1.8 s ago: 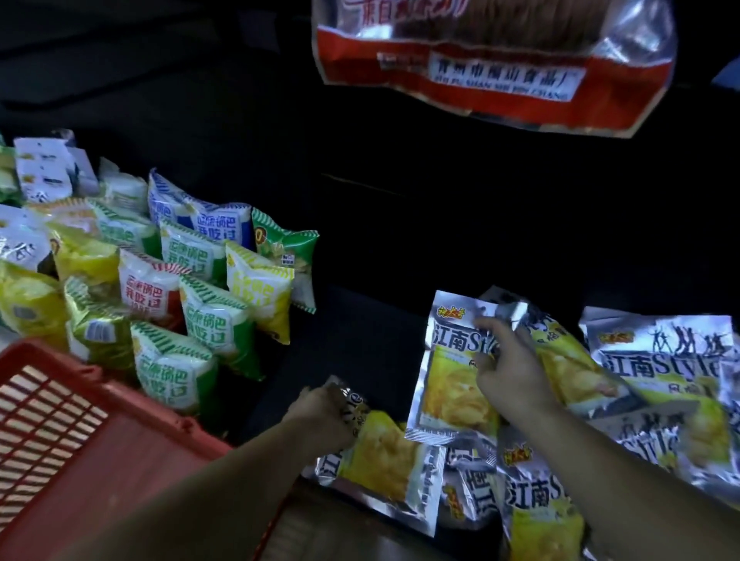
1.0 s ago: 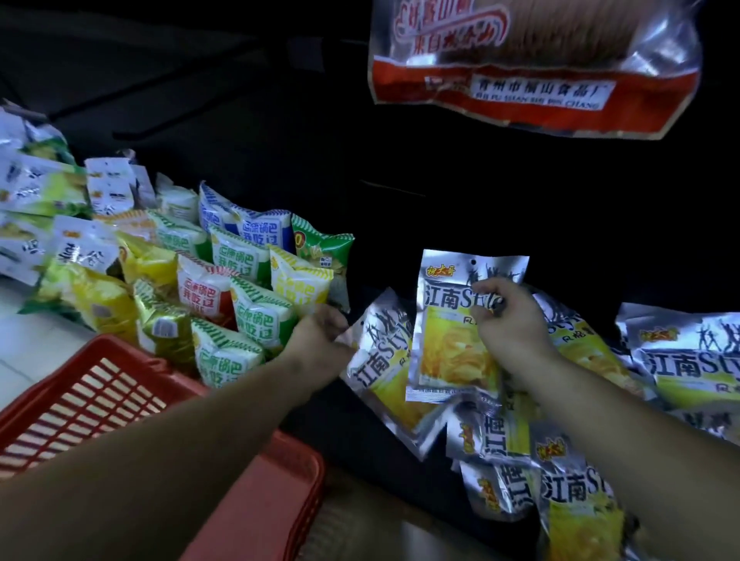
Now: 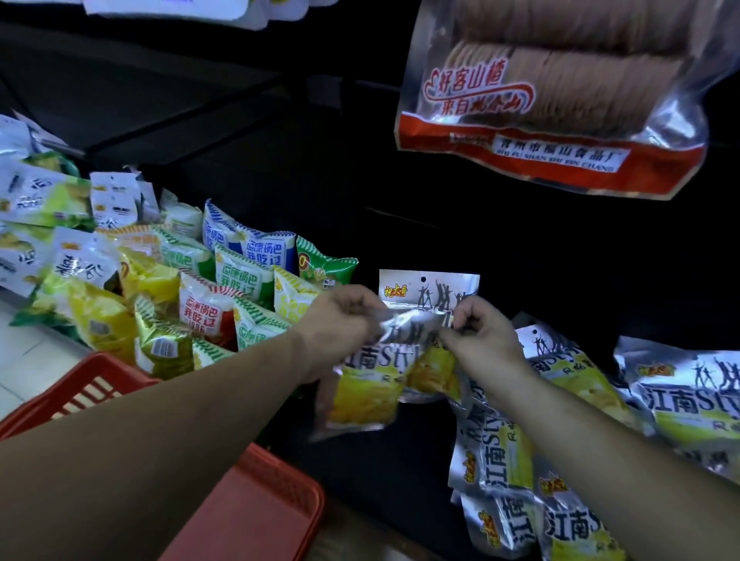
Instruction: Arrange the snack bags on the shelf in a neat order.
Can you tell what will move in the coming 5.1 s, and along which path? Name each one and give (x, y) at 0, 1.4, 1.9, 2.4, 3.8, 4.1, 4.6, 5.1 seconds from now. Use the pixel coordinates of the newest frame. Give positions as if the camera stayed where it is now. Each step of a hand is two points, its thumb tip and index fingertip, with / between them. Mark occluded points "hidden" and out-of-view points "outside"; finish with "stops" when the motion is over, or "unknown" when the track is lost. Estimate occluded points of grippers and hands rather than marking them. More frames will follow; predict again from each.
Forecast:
silver and yellow snack bag: (430, 330) (425, 293) (431, 274) stops
silver and yellow snack bag: (372, 376) (405, 355) (403, 322) (410, 322) (421, 330) stops
silver and yellow snack bag: (578, 526) hidden hidden hidden outside (564, 554) outside outside
left hand: (384, 327)/(388, 323) (382, 334)/(362, 331) (415, 375)/(402, 338) (415, 367)/(403, 345) (564, 506)/(544, 466) (544, 482)/(524, 435) (548, 496)/(524, 468) (523, 498)/(532, 489)
right hand: (443, 335)/(459, 333) (436, 328)/(438, 305) (425, 316)/(437, 282) (425, 338)/(433, 305) (625, 474)/(613, 446) (647, 538)/(638, 458) (691, 511)/(710, 516) outside

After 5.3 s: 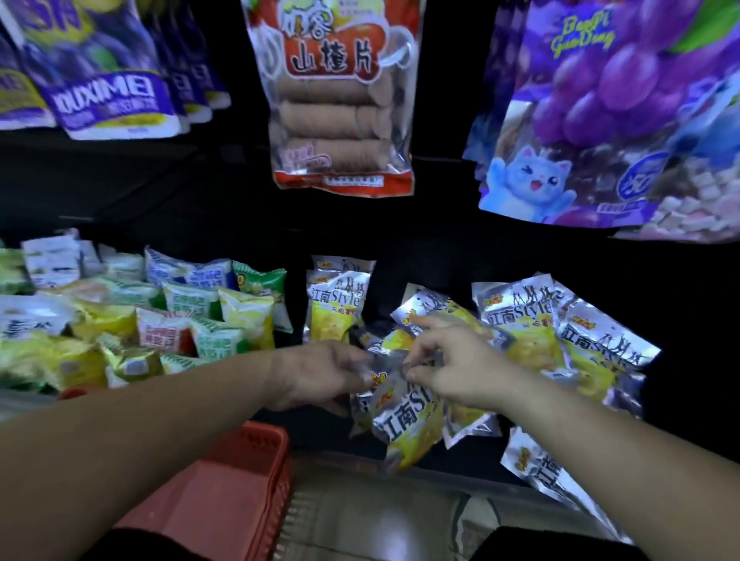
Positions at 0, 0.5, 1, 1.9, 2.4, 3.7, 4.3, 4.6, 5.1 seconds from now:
silver and yellow snack bag: (372, 399) (329, 370) (318, 297) (320, 382) (310, 386) (330, 309) stops
silver and yellow snack bag: (410, 416) (357, 403) (346, 377) (355, 341) (348, 353) (320, 358) stops
left hand: (370, 379)/(382, 381) (341, 362)/(345, 349) (299, 314)/(301, 294) (315, 309)/(310, 307) (308, 319)/(315, 302) (311, 383)/(314, 353) (319, 393)/(302, 355) (331, 386)/(306, 341) (321, 391)/(304, 344)
right hand: (405, 374)/(406, 374) (360, 358)/(370, 335) (356, 330)/(378, 300) (351, 319)/(367, 295) (348, 349)/(357, 303) (330, 368)/(325, 332) (328, 356)/(331, 336) (344, 335)/(340, 322) (349, 349)/(334, 321)

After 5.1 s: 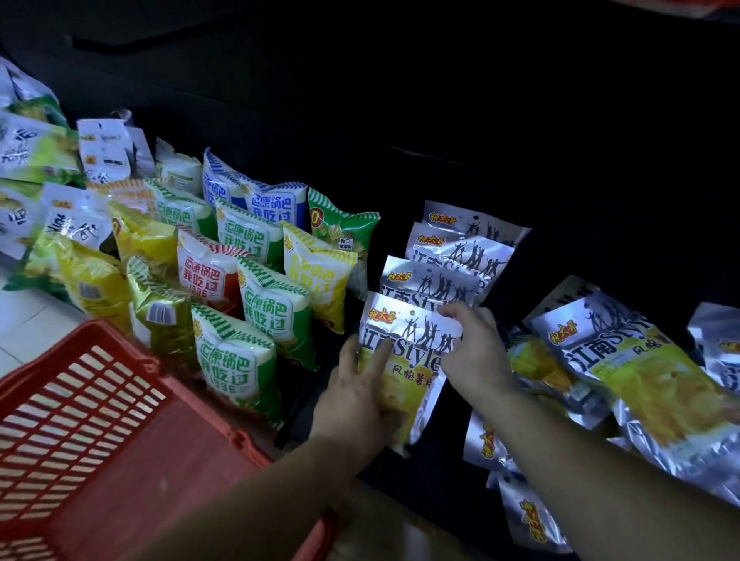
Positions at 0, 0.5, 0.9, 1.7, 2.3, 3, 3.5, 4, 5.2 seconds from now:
silver and yellow snack bag: (647, 382) (647, 382) (647, 382) (680, 392) (691, 405) (726, 422) outside outside outside
silver and yellow snack bag: hidden hidden (507, 366) (507, 366) (507, 366) (538, 383) (648, 452) (663, 460) (663, 460)
silver and yellow snack bag: hidden (561, 519) (574, 533) (587, 473) (624, 504) (647, 517) outside outside outside
left hand: (401, 411)/(389, 334) (411, 408)/(391, 329) (607, 538)/(562, 414) outside/(688, 463) (669, 526)/(681, 480) (698, 517)/(643, 434) outside outside/(723, 495) outside
right hand: (454, 359)/(438, 309) (472, 332)/(461, 304) (679, 486)/(664, 429) outside outside/(729, 492) outside outside outside outside

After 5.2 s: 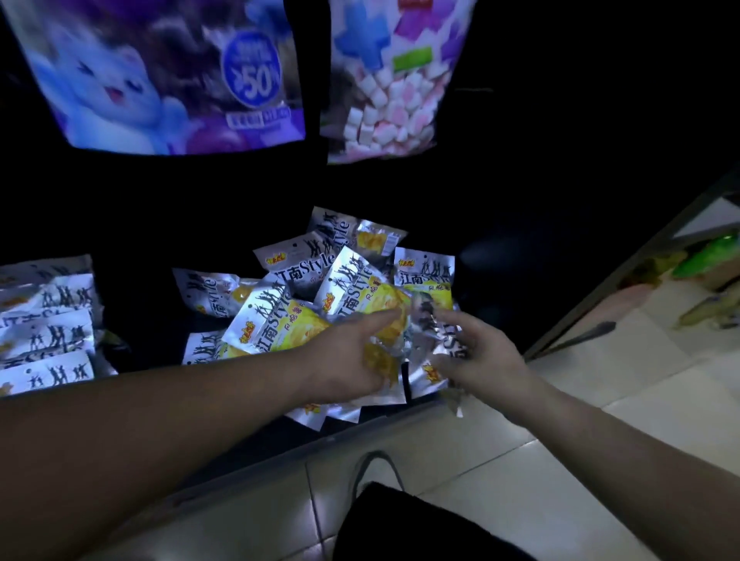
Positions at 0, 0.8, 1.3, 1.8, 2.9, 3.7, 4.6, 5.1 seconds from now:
silver and yellow snack bag: (419, 341) (155, 395) (52, 379) (21, 419) (152, 378) (159, 377) (96, 351) (86, 344)
silver and yellow snack bag: (277, 326) hidden hidden (249, 331) (326, 311) (313, 361) (195, 406) (172, 418)
left hand: (383, 376)/(403, 304) (94, 323)/(47, 338) (58, 352)/(57, 317) (68, 410)/(71, 363) (166, 384)/(154, 347) (171, 376)/(158, 338) (131, 355)/(123, 349) (109, 381)/(87, 367)
right hand: (434, 357)/(431, 315) (234, 333)/(246, 300) (93, 369)/(103, 296) (218, 337)/(219, 319) (266, 361)/(264, 343) (275, 348)/(294, 312) (163, 349)/(162, 335) (218, 354)/(208, 334)

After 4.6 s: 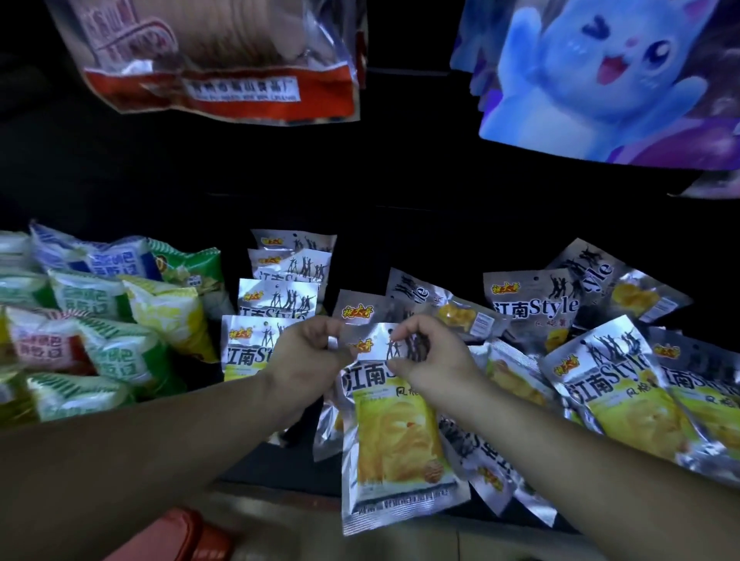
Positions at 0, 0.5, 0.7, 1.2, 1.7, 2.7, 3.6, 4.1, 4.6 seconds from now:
silver and yellow snack bag: (350, 347) (336, 333) (337, 327) (329, 317) (334, 297) (355, 308) (359, 297) (377, 279) (371, 265)
silver and yellow snack bag: (397, 428) (362, 421) (357, 413) (358, 400) (363, 377) (363, 380) (365, 374) (384, 359) (385, 377)
silver and yellow snack bag: (445, 308) (445, 308) (445, 308) (434, 337) (469, 321) hidden hidden hidden hidden
silver and yellow snack bag: (428, 378) (428, 378) (428, 378) (428, 378) (428, 378) (432, 336) (427, 329) (473, 312) (457, 305)
left hand: (359, 352)/(354, 342) (328, 365)/(315, 344) (327, 357)/(321, 335) (315, 354)/(312, 336) (318, 329)/(317, 334) (336, 336)/(343, 321) (330, 326)/(337, 319) (345, 306)/(352, 295) (358, 300)/(341, 277)
right hand: (390, 358)/(394, 344) (414, 370)/(409, 345) (406, 382)/(410, 359) (412, 334)/(434, 311) (459, 313)/(491, 289) (435, 324)/(444, 328) (437, 340)/(426, 315) (497, 333)/(486, 296) (494, 331)/(482, 291)

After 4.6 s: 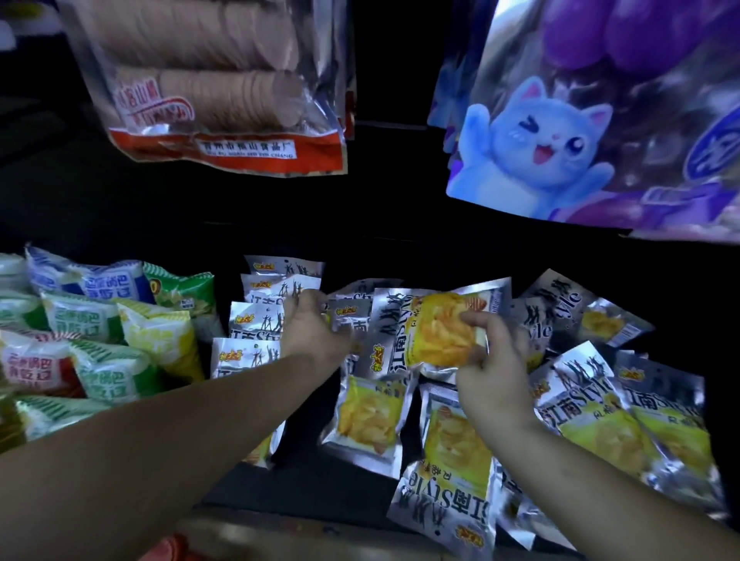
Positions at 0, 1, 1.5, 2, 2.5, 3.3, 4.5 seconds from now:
silver and yellow snack bag: (358, 291) (340, 298) stops
silver and yellow snack bag: (370, 399) (356, 329) stops
silver and yellow snack bag: (437, 331) (350, 409) (380, 407) (380, 411) (369, 368) (363, 420) (353, 428)
left hand: (345, 324)/(330, 303) (326, 372)/(335, 319) (352, 423)/(347, 412) (363, 428)/(370, 403) (339, 393)/(352, 372) (332, 412)/(335, 387) (347, 434)/(334, 399)
right hand: (470, 355)/(458, 318) (367, 401)/(390, 371) (396, 408)/(412, 398) (397, 414)/(400, 400) (395, 384)/(389, 365) (390, 391)/(394, 380) (377, 379)/(395, 372)

